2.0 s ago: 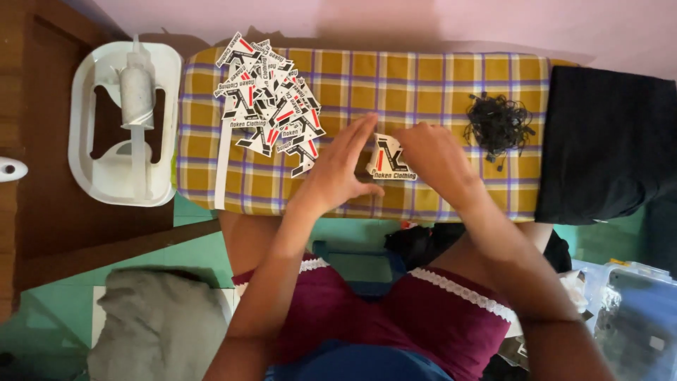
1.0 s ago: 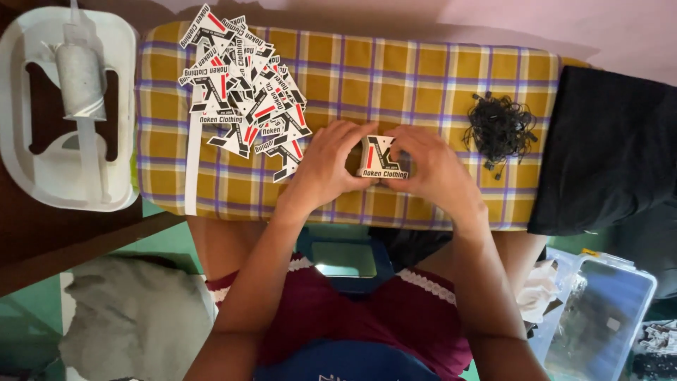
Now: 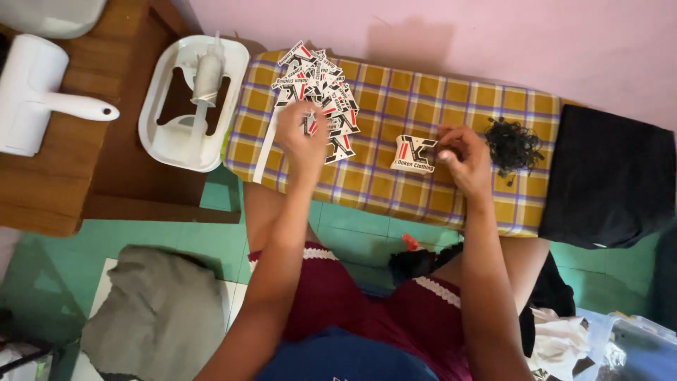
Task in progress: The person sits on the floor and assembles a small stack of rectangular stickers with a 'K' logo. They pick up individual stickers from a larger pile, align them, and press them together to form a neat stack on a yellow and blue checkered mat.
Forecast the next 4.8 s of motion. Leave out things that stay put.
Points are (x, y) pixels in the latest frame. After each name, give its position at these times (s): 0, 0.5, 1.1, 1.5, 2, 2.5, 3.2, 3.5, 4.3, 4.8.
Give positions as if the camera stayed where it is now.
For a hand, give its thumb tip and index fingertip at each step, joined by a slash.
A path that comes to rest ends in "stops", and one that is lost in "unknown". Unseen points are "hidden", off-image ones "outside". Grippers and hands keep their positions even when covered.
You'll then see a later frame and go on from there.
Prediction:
K logo sticker: (295, 96) (298, 97) (419, 157) (425, 173) (424, 147) (419, 149) stops
left hand: (324, 112)/(320, 107) (311, 106)/(293, 92) (407, 177)/(416, 103) (411, 183)/(442, 121) (410, 179)/(411, 118) (403, 173)/(411, 124) (402, 172)/(411, 124) (401, 175)/(409, 122) (406, 175)/(408, 120) (398, 174)/(406, 123)
right hand: (438, 153)/(441, 144) (462, 137)/(451, 146) (470, 146)/(478, 121) (439, 176)/(444, 160) (431, 166)/(440, 162) (420, 171)/(440, 144) (408, 171)/(422, 132) (408, 174)/(426, 127) (417, 164)/(455, 120) (415, 166)/(444, 139)

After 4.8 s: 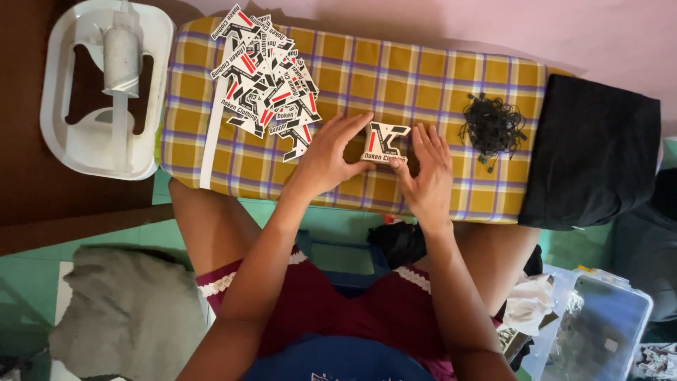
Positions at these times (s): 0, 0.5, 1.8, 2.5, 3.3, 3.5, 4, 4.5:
K logo sticker: (243, 96) (243, 96) hidden (245, 103) (272, 106) (379, 136) (406, 147) (392, 142)
left hand: (369, 170)/(372, 114) (374, 173)/(372, 114) (283, 115)/(276, 111) (259, 111)/(227, 92) (270, 122)/(255, 117) (364, 144)/(356, 142) (396, 168)/(387, 155) (379, 172)/(375, 112)
right hand: (387, 164)/(415, 128) (380, 165)/(411, 124) (397, 171)/(415, 111) (413, 154)/(416, 112) (414, 162)/(432, 113) (386, 180)/(431, 118) (393, 163)/(424, 125) (385, 160)/(399, 134)

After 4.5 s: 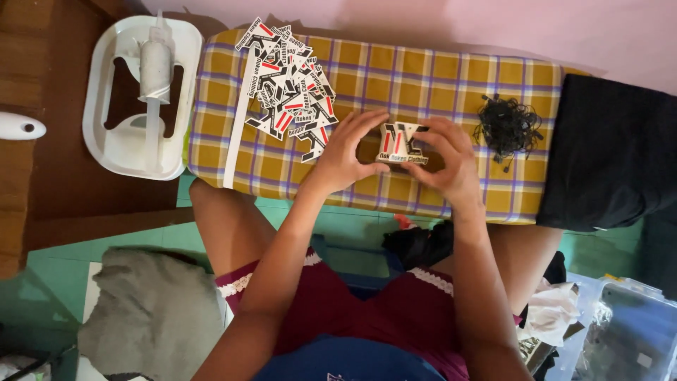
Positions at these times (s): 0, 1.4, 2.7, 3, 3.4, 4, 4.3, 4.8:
K logo sticker: (272, 122) hidden (275, 125) (265, 126) (258, 125) (248, 120) (256, 114) (245, 104)
left hand: (394, 173)/(390, 114) (331, 132)/(328, 126) (286, 131)/(273, 130) (273, 132)/(262, 129) (256, 123)/(242, 110) (254, 118)/(250, 129) (262, 118)/(252, 126) (244, 117)/(245, 121)
right hand: (400, 161)/(414, 136) (409, 165)/(420, 119) (412, 161)/(421, 122) stops

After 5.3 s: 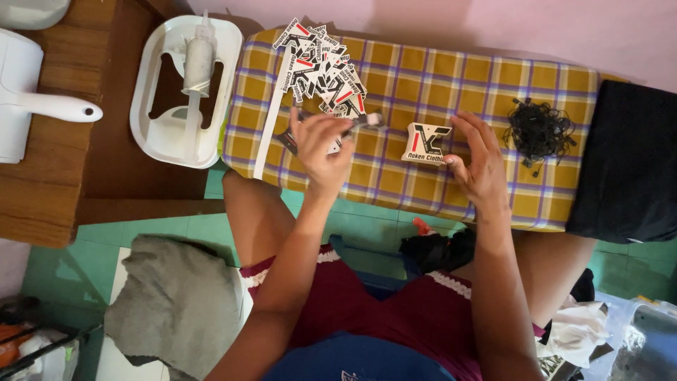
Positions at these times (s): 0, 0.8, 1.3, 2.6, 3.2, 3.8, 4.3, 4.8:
K logo sticker: (358, 123) (430, 156) (428, 160) (434, 140) stops
K logo sticker with black back: (290, 139) (299, 133) (299, 133) (299, 133) (299, 133) (299, 133) (303, 134) (366, 120)
left hand: (349, 127)/(350, 125) (416, 150)/(415, 148) (426, 160)/(417, 159) (412, 170)/(415, 109) (410, 169)/(415, 110) (412, 178)/(407, 106) (314, 147)/(294, 126) (362, 124)/(361, 91)
right hand: (443, 160)/(451, 119) (446, 171)/(476, 136) (414, 175)/(428, 145) (421, 155)/(443, 122) (416, 159)/(438, 124) (420, 157)/(444, 119) (441, 147)/(451, 121) (422, 171)/(448, 128)

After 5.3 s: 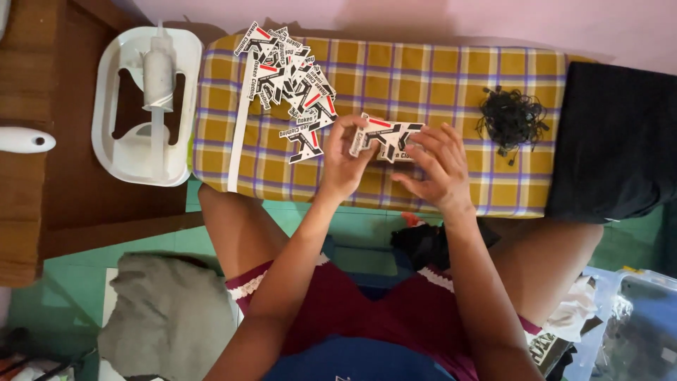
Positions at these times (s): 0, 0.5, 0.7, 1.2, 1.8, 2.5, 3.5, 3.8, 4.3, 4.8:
K logo sticker with black back: (376, 138) (400, 128) (408, 131) (421, 129) (408, 138) (403, 140) stops
K logo sticker: (304, 144) (304, 144) (304, 144) (304, 144) (304, 144) (304, 144) (304, 144) (304, 144) (303, 143) (333, 118)
left hand: (381, 144)/(367, 124) (379, 149)/(394, 134) (389, 157)/(411, 141) (392, 167)/(374, 101) (395, 169)/(384, 102) (390, 165)/(386, 106) (394, 167)/(385, 109) (329, 149)/(308, 117) (315, 147)/(293, 130) (320, 121)/(307, 119)
right hand: (388, 175)/(405, 146) (389, 169)/(418, 127) (397, 150)/(423, 125) (410, 143)/(430, 118) (401, 155)/(406, 132) (398, 159)/(403, 131) (395, 163)/(403, 129) (410, 149)/(423, 110) (438, 132)/(433, 114) (416, 149)/(421, 127)

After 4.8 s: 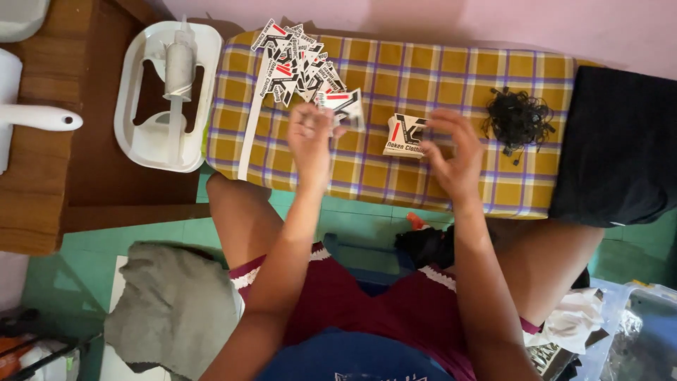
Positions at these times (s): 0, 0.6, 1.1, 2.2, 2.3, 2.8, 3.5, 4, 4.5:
K logo sticker: (341, 110) (405, 128) (406, 127) (405, 134) stops
K logo sticker: (280, 83) (280, 83) (280, 83) (280, 83) (280, 83) (280, 83) (278, 78) (366, 119) (416, 128)
left hand: (328, 113)/(316, 110) (402, 138)/(395, 132) (405, 140)/(391, 112) (402, 166)/(396, 104) (405, 173)/(396, 104) (288, 88)/(263, 67) (298, 91)/(254, 61) (363, 116)/(355, 95) (409, 141)/(395, 143)
right hand: (420, 142)/(426, 121) (401, 152)/(437, 110) (398, 146)/(433, 116) (403, 153)/(431, 111) (401, 158)/(430, 110) (428, 137)/(434, 109) (429, 138)/(435, 112) (415, 157)/(428, 128) (420, 143)/(437, 130)

